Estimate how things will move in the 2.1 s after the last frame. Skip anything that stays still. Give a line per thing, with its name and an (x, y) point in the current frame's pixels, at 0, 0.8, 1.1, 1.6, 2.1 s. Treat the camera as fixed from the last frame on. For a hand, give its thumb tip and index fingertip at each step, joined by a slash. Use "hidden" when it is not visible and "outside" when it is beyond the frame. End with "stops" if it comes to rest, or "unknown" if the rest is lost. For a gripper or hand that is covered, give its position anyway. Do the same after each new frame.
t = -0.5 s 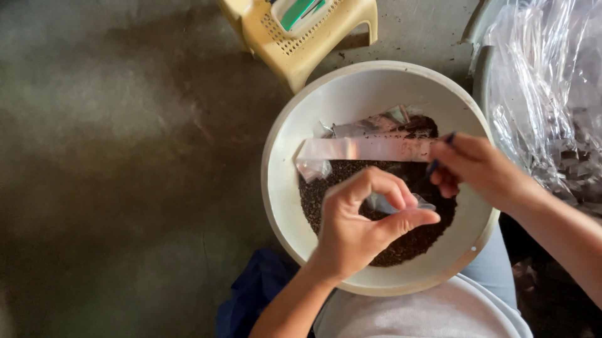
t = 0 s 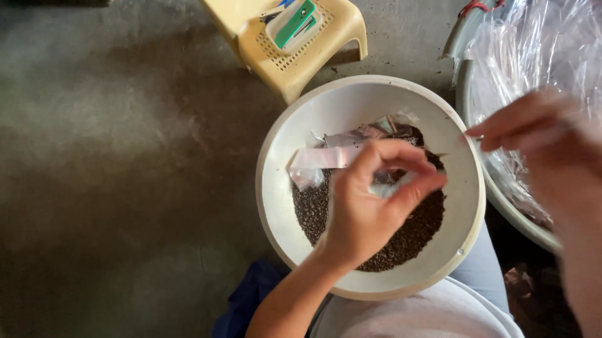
small clear plastic bag of seeds: (388, 185) (385, 200) (416, 160) (412, 169) (529, 108)
small blue scoop: (428, 186) (429, 235) (441, 136) (460, 166) (582, 148)
left hand: (442, 183)/(422, 160) (378, 137)/(381, 126) (399, 162)/(415, 159) (418, 181)/(414, 170) (403, 137)/(407, 154)
right hand: (542, 136)/(506, 156) (412, 223)/(390, 229) (413, 134)/(433, 141) (424, 170)/(426, 169) (561, 135)/(559, 139)

